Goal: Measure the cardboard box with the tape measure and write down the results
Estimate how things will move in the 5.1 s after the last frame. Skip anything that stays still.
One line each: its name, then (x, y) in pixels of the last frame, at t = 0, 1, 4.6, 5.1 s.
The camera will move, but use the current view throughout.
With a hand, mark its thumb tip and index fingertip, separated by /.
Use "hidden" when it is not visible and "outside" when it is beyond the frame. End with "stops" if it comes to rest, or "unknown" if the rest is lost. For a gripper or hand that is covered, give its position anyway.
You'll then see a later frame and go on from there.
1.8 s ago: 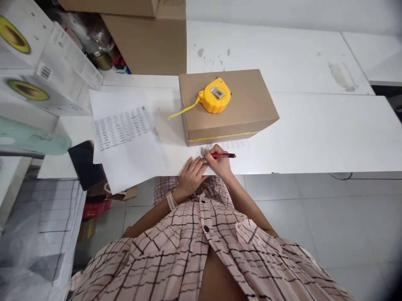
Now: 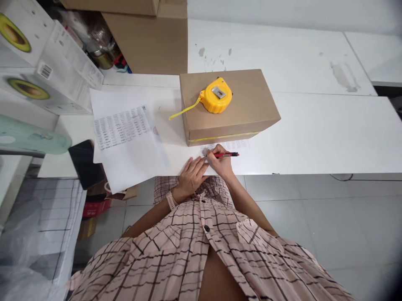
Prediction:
red and black pen: (224, 155) (225, 155) (264, 150) (264, 150)
left hand: (210, 175)/(208, 164) (209, 175)/(208, 164) (244, 185)/(246, 186) unknown
right hand: (208, 150)/(214, 157) (208, 151)/(215, 157) (239, 176)/(238, 158) (189, 219)/(188, 201)

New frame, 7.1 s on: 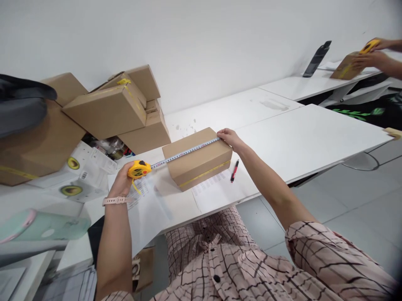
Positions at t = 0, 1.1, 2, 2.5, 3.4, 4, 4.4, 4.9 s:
yellow tape measure: (139, 170) (224, 192) (176, 197) (161, 158) (208, 187) (210, 188) (195, 203) (205, 232)
cardboard box with yellow tape: (198, 158) (198, 158) (198, 158) (195, 146) (187, 139) (186, 140) (189, 150) (201, 154)
left hand: (135, 161)/(139, 162) (225, 193)/(223, 183) (185, 198)/(171, 186) (165, 157)/(160, 152) (214, 191)/(209, 180) (216, 192)/(210, 181) (202, 212)/(192, 192) (211, 247)/(204, 218)
right hand: (217, 135)/(219, 134) (187, 130)/(194, 135) (230, 129)/(225, 135) (206, 119)/(206, 124) (189, 113)/(197, 122) (190, 115)/(198, 121) (196, 126)/(201, 128) (226, 150)/(217, 151)

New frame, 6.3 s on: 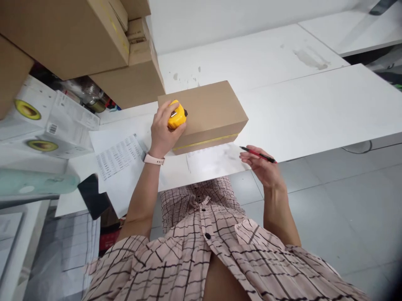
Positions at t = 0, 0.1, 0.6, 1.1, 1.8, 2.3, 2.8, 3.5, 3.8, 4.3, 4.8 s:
yellow tape measure: (177, 115) (183, 117) (187, 116) stops
red and black pen: (258, 155) (245, 166) (221, 158) (217, 153) (216, 153) (216, 153) (217, 153) (218, 153) (219, 152) (218, 153) (256, 149)
left hand: (184, 124)/(179, 105) (190, 124)/(185, 105) (200, 175)/(202, 170) (212, 180)/(210, 165) stops
right hand: (249, 155)/(244, 148) (238, 166)/(235, 159) (207, 156)/(208, 157) (205, 152)/(212, 157) (206, 153)/(213, 157) (206, 152)/(213, 157) (207, 152)/(214, 157) (207, 152)/(214, 157) (208, 152)/(214, 157) (208, 151)/(215, 156) (253, 147)/(252, 141)

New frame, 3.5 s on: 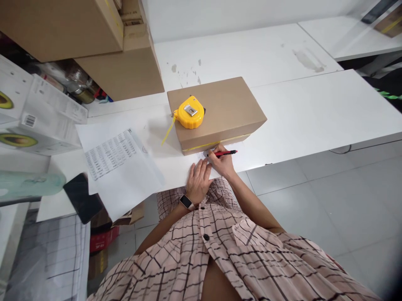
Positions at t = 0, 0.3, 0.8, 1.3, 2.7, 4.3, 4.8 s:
yellow tape measure: (190, 113) (190, 113) (190, 113) (190, 113) (144, 127) (228, 164) (232, 174)
red and black pen: (223, 153) (224, 153) (224, 153) (258, 149) (256, 144) stops
left hand: (212, 178)/(210, 164) (212, 178)/(210, 164) (212, 178)/(210, 164) (213, 179)/(211, 165) (142, 123)/(141, 114) (254, 173)/(244, 161) (255, 189)/(241, 167)
right hand: (209, 151)/(216, 156) (210, 151)/(216, 156) (210, 150)/(216, 156) (255, 147)/(254, 141) (280, 87)/(283, 86) (208, 70)/(213, 83) (217, 56)/(219, 75)

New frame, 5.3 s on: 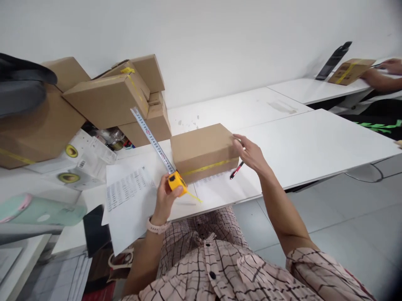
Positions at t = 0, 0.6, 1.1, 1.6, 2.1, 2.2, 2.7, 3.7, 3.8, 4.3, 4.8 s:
yellow tape measure: (177, 183) (195, 173) (211, 195) (212, 197) (210, 201) (203, 204) (205, 219) (178, 157) (175, 150) (184, 145) (185, 137)
cardboard box with yellow tape: (204, 152) (200, 137) (198, 137) (198, 136) (198, 139) (198, 144) (201, 153) (201, 153) (201, 153) (201, 145) (200, 141)
left hand: (182, 184)/(175, 175) (201, 179)/(195, 165) (217, 201)/(213, 189) (220, 204)/(214, 190) (218, 212)/(210, 191) (212, 216)/(201, 192) (212, 231)/(204, 204) unknown
right hand: (234, 139)/(232, 136) (210, 111)/(210, 120) (208, 110)/(209, 119) (205, 113)/(210, 119) (206, 112)/(211, 120) (206, 118)/(212, 123) (222, 149)/(217, 147) (213, 188)/(210, 185) (211, 190)/(208, 184) (212, 191)/(207, 184) (218, 185)/(215, 185)

